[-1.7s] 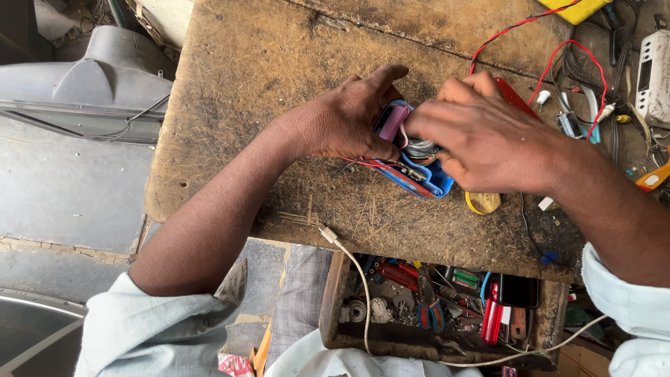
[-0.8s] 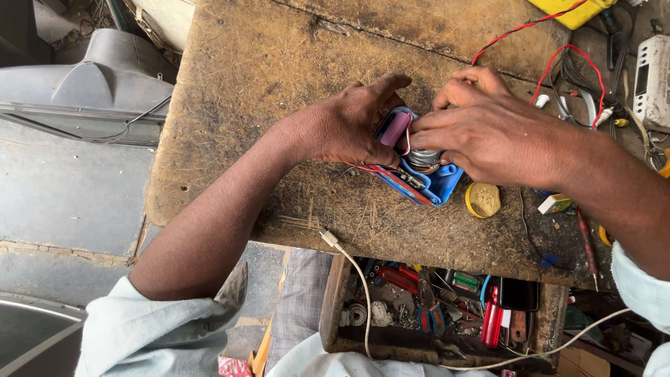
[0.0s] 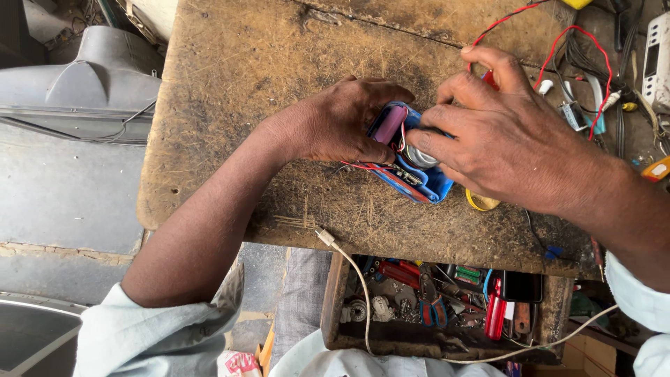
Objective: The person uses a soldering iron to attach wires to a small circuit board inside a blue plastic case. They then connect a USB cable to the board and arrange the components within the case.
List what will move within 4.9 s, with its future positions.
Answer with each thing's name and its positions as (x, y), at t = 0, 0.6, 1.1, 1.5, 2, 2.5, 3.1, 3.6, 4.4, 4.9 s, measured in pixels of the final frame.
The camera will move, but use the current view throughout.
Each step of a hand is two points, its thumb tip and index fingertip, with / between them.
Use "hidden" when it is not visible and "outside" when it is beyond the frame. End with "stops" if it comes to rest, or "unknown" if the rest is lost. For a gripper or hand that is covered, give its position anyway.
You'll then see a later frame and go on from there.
blue plastic case with battery, speaker and circuit board: (411, 154) (407, 155) (411, 152) (412, 152) (408, 158) (408, 156) (412, 155) (417, 153) (404, 160) (396, 161)
left hand: (386, 162)/(415, 98) (385, 162)/(418, 104) (391, 162)/(420, 98) (390, 162)/(421, 98) (389, 167)/(414, 105) (390, 169)/(416, 100) (387, 164)/(416, 97) (392, 163)/(418, 97) (383, 162)/(401, 98) (382, 163)/(401, 106)
right hand: (441, 162)/(416, 133) (440, 158)/(421, 135) (452, 147)/(412, 135) (439, 146)/(420, 135) (433, 156)/(428, 140) (437, 169)/(423, 141) (436, 178)/(423, 136) (440, 162)/(439, 153) (425, 158)/(421, 147) (400, 158)/(399, 146)

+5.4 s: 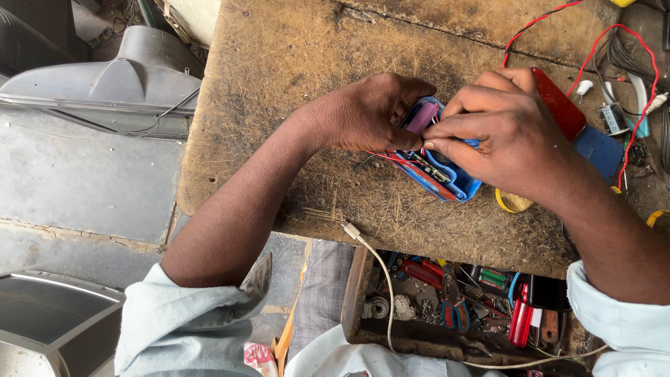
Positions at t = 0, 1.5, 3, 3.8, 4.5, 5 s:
blue plastic case with battery, speaker and circuit board: (435, 151) (435, 151) (446, 152) (452, 161) stops
left hand: (419, 153)/(440, 99) (422, 152)/(440, 95) (439, 138)/(434, 77) (412, 71)/outside (476, 239)/(385, 165) (478, 226)/(461, 140)
right hand: (438, 146)/(437, 138) (438, 155)/(437, 145) (527, 203)/(578, 160) (529, 187)/(601, 172) (526, 188)/(601, 179) (523, 192)/(589, 182)

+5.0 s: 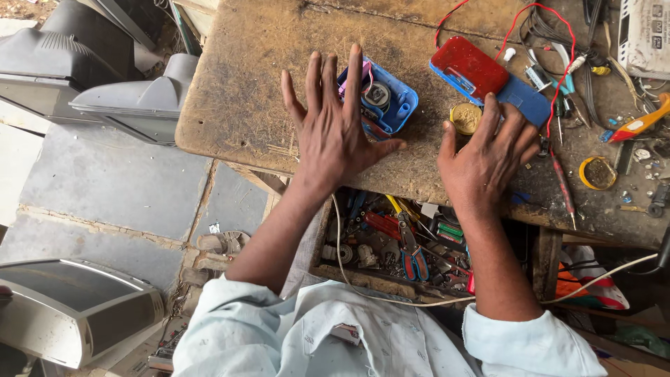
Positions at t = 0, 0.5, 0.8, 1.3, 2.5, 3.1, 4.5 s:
blue plastic case with battery, speaker and circuit board: (375, 97) (376, 101) (373, 113) (372, 117) (372, 117) (372, 117) (372, 123)
thin red and black wire pair: hidden hidden hidden (318, 91) (352, 58) (373, 58) (398, 62)
left hand: (403, 150)/(349, 48) (380, 152)/(355, 42) (363, 166)/(353, 43) (290, 96)/(290, 88) (357, 64)/(323, 27) (357, 65)/(358, 33) (385, 77)/(401, 48)
right hand: (451, 129)/(491, 100) (452, 127)/(489, 100) (450, 127)/(486, 100) (450, 129)/(484, 108) (456, 135)/(482, 113) (455, 130)/(483, 113) (345, 178)/(353, 128)

